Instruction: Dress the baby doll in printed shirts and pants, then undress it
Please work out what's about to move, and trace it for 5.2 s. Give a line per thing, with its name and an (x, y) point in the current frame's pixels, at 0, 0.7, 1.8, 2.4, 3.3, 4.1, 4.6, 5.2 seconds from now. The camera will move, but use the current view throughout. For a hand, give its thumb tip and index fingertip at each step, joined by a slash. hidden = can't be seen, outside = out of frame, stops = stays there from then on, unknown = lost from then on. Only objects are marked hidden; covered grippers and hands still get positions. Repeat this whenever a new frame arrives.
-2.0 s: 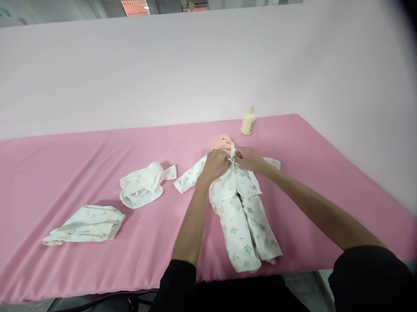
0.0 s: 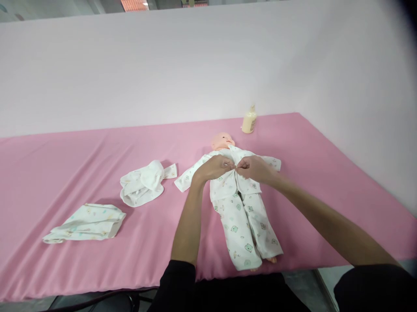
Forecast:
white pants with green print: (247, 226) (247, 226) (247, 226) (247, 226) (247, 226) (247, 226) (248, 218) (247, 218)
left hand: (237, 167)/(228, 173) (235, 167)/(227, 174) (235, 167)/(226, 174) (230, 170)/(225, 173) (232, 169)/(229, 173) (188, 163)/(188, 161) (212, 172)/(214, 172) (213, 177)/(214, 173)
right hand: (239, 170)/(241, 173) (241, 171)/(242, 174) (240, 174)/(244, 176) (240, 173)/(246, 175) (241, 171)/(242, 173) (277, 159)/(278, 159) (253, 172)/(251, 171) (253, 172)/(248, 172)

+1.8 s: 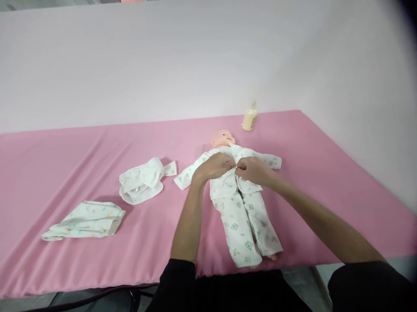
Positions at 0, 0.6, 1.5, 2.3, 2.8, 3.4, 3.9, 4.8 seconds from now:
white pants with green print: (247, 224) (247, 224) (247, 224) (247, 224) (249, 216) (247, 216) (246, 216) (245, 214)
left hand: (236, 165)/(226, 171) (231, 168)/(226, 170) (233, 167)/(230, 171) (188, 160)/(188, 158) (212, 170)/(214, 170) (213, 175)/(215, 171) (210, 172)/(210, 170) (201, 157)/(194, 154)
right hand: (240, 172)/(245, 174) (240, 171)/(247, 173) (241, 169)/(243, 171) (277, 157)/(278, 157) (253, 170)/(252, 169) (254, 170)/(249, 170) (251, 168)/(252, 170) (230, 154)/(225, 151)

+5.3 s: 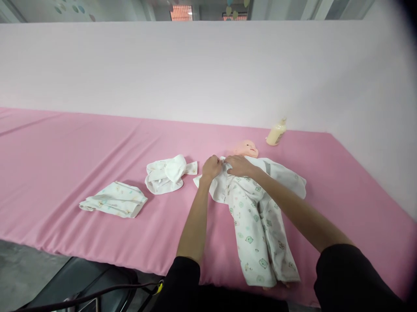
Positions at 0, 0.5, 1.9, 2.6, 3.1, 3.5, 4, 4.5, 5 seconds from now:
baby doll: (249, 183) (249, 183) (249, 182) (252, 183) (255, 182) (255, 182) (258, 183) stops
left hand: (220, 160)/(220, 163) (223, 161)/(222, 168) (212, 166)/(212, 169) (210, 168)/(208, 171) unknown
right hand: (230, 171)/(225, 166) (231, 170)/(224, 163) (229, 174)/(224, 166) (232, 171)/(229, 164) (235, 169)/(232, 160) (226, 170)/(220, 166) (229, 167)/(225, 163) (237, 162)/(231, 157) (237, 163)/(231, 157)

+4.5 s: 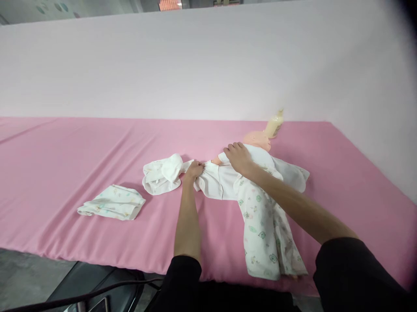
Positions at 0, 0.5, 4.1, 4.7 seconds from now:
baby doll: (260, 177) (259, 177) (249, 176) (248, 176)
white printed baby shirt: (246, 177) (246, 177) (250, 177) (257, 176)
white pants with green print: (268, 223) (267, 223) (255, 218) (255, 218)
left hand: (204, 165)/(204, 169) (211, 159)/(209, 164) (203, 151)/(203, 154) (272, 162)/(272, 164)
right hand: (234, 157)/(228, 153) (233, 158)/(227, 153) (303, 170)/(298, 172) (313, 166)/(308, 169)

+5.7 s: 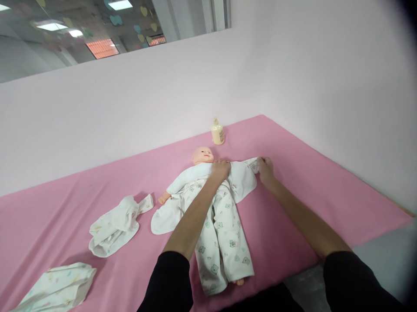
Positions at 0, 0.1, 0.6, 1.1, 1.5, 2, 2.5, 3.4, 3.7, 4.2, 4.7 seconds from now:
white printed baby shirt: (222, 185) (225, 185) (235, 183) (239, 184) (238, 183) (240, 184) (241, 186) (243, 187) (244, 187) stops
left hand: (224, 170)/(227, 168) (223, 169)/(227, 168) (222, 170)/(225, 166) (222, 170)/(225, 167) (227, 172)/(230, 169) (231, 171)/(233, 169) (232, 173)/(236, 168) (235, 174)/(237, 168) (238, 173)/(237, 168) (240, 174)/(238, 168) (242, 172)/(242, 170)
right hand: (259, 159)/(258, 159) (261, 157)/(260, 158) (270, 159)/(270, 159) (242, 166)/(250, 172) (248, 161)/(250, 167) (253, 161)/(256, 167) (251, 163)/(253, 166) (253, 164)/(252, 169) (257, 165)/(256, 168) stops

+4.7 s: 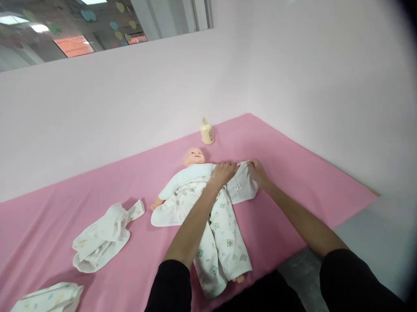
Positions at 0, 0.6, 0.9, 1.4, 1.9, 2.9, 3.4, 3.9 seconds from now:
left hand: (233, 169)/(233, 167) (233, 172)/(236, 169) (234, 171)/(236, 168) (237, 170)/(234, 168) (236, 170)/(230, 165) (236, 171)/(234, 165) (176, 185)/(179, 188) (182, 183)/(183, 190)
right hand: (248, 161)/(247, 165) (245, 164)/(244, 170) (248, 163)/(246, 167) (254, 160)/(253, 167) (256, 162)/(257, 169) (240, 174)/(239, 174) (219, 174)/(218, 178) (210, 175)/(209, 177)

